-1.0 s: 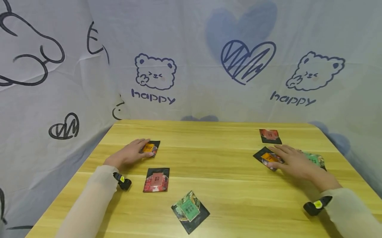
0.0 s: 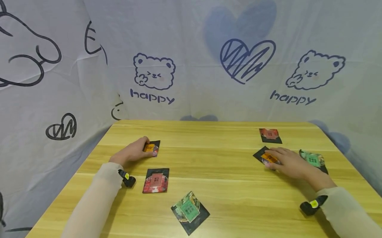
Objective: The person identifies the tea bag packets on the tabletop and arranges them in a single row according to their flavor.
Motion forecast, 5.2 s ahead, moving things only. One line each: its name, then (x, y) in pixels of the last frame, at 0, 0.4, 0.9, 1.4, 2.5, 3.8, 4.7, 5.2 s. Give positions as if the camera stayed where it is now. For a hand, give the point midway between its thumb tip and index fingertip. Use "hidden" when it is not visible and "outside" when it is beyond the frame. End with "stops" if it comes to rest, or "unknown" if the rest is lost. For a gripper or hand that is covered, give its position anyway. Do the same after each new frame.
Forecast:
orange-label tea packet: (269, 158) (269, 158) (268, 157) (267, 157) (265, 156) (261, 155) (254, 155) (243, 155)
right hand: (260, 156) (260, 158) (259, 157) (259, 157) (257, 157) (253, 156) (245, 155) (236, 155)

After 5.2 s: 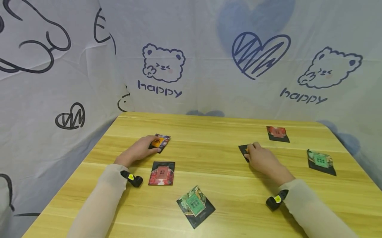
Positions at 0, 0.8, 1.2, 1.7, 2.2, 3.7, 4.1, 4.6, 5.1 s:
orange-label tea packet: (251, 153) (239, 153) (233, 153) (223, 153) (214, 152) (185, 149) (180, 149) (178, 147) (177, 147)
right hand: (243, 153) (231, 152) (225, 152) (215, 151) (204, 151) (176, 148) (172, 148) (171, 146) (170, 146)

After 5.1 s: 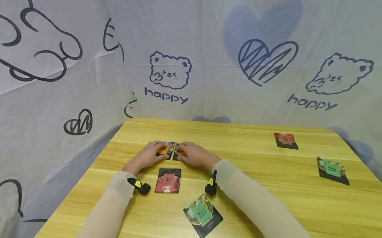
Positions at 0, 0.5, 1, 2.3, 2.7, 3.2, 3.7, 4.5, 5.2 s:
green-label tea packet: (203, 215) (203, 215) (203, 215) (203, 215) (203, 215) (203, 214) (202, 215) (202, 209) (202, 199)
right hand: (176, 151) (178, 150) (183, 156) (196, 191) (198, 199) (198, 209) (201, 217) (200, 212) (198, 200)

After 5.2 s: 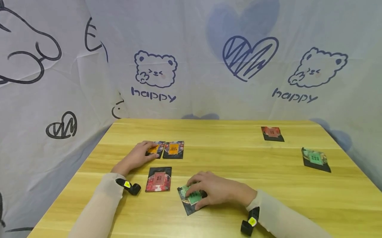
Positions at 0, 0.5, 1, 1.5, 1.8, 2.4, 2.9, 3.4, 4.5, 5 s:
green-label tea packet: (193, 197) (196, 186) (197, 176) (199, 165) (198, 160) (195, 153) stops
right hand: (188, 198) (190, 186) (191, 176) (192, 165) (191, 160) (189, 153) (188, 151) (188, 149) (211, 151) (223, 152)

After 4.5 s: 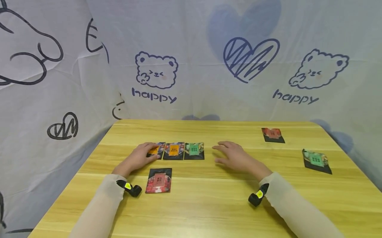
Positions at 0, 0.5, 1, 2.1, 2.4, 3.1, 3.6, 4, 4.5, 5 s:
right hand: (211, 152) (223, 153) (241, 151) (277, 149) (284, 149) (298, 152) (300, 156) (299, 156) (297, 156) (292, 156)

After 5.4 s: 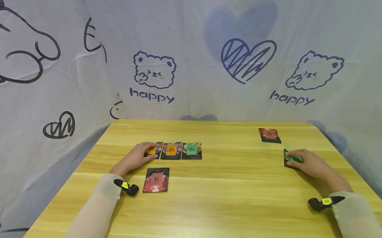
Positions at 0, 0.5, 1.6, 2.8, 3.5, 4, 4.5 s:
green-label tea packet: (296, 159) (285, 159) (257, 156) (228, 153) (219, 152) (216, 151) (213, 151)
right hand: (279, 156) (270, 157) (245, 155) (218, 152) (210, 151) (206, 150) (204, 150)

